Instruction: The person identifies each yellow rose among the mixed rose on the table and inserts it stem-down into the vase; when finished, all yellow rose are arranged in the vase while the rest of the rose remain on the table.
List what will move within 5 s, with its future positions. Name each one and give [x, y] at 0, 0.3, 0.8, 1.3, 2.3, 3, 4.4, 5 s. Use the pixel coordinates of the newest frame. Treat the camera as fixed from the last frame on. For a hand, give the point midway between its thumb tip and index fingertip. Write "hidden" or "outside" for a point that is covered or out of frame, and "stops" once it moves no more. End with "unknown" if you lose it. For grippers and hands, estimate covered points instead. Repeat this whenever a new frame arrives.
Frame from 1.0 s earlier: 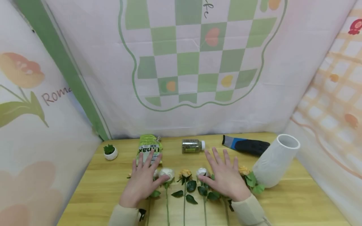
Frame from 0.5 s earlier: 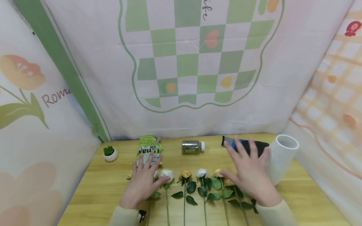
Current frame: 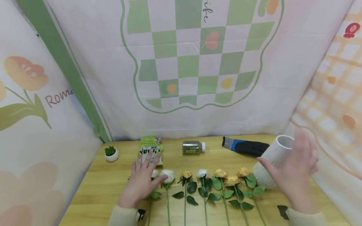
yellow rose: hidden hidden [136, 177] [136, 177] [142, 175] [147, 170] [223, 103] [265, 65]
left hand: [171, 163] [170, 168] [150, 188] [149, 200] [150, 205] [154, 201] [230, 138] [275, 109]
right hand: [281, 144] [285, 153] [283, 153] stops

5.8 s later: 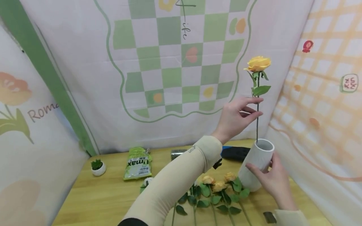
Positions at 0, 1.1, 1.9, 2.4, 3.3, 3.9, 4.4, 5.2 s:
yellow rose: [259, 68] [255, 106] [250, 114] [250, 117] [266, 143] stops
left hand: [270, 107] [266, 134] [264, 142] [263, 144] [240, 146] [215, 160] [186, 178] [181, 199]

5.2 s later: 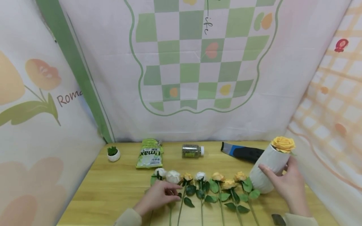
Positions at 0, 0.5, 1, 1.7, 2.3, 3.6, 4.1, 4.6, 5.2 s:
yellow rose: [188, 179] [188, 179] [188, 179] [188, 180] [191, 174] [187, 151] [201, 133] [227, 114] [252, 82]
left hand: [189, 193] [190, 198] [196, 205] [196, 211] [195, 205] [197, 183] [210, 165] [232, 148] [261, 124]

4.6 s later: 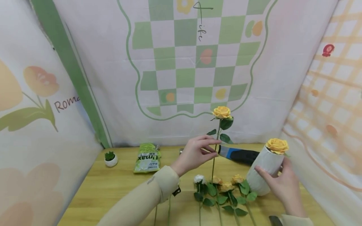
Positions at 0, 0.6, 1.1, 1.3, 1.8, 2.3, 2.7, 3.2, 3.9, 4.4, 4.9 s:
yellow rose: [222, 116] [245, 85] [259, 73] [256, 72] [263, 78] [264, 81] [264, 88] [267, 99] [261, 115] [263, 123] [263, 124]
left hand: [228, 149] [255, 125] [272, 114] [273, 112] [276, 116] [276, 118] [277, 124] [279, 132] [277, 143] [277, 148] [271, 149]

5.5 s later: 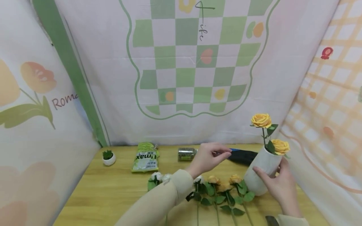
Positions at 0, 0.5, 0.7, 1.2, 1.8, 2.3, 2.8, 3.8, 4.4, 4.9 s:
left hand: [239, 154] [223, 167] [224, 175] [225, 185] [225, 192] [224, 200] [228, 202] [230, 205] [230, 204] [230, 200]

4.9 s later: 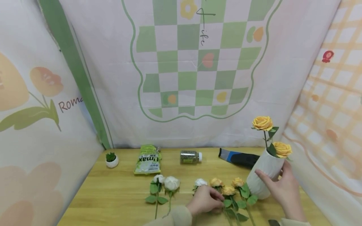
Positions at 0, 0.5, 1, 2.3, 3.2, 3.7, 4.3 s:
yellow rose: [216, 184] [216, 179] [216, 177] [215, 153] [237, 113] [260, 101] [267, 89]
left hand: [232, 203] [232, 200] [231, 198] [226, 174] [247, 138] [268, 128] [277, 118]

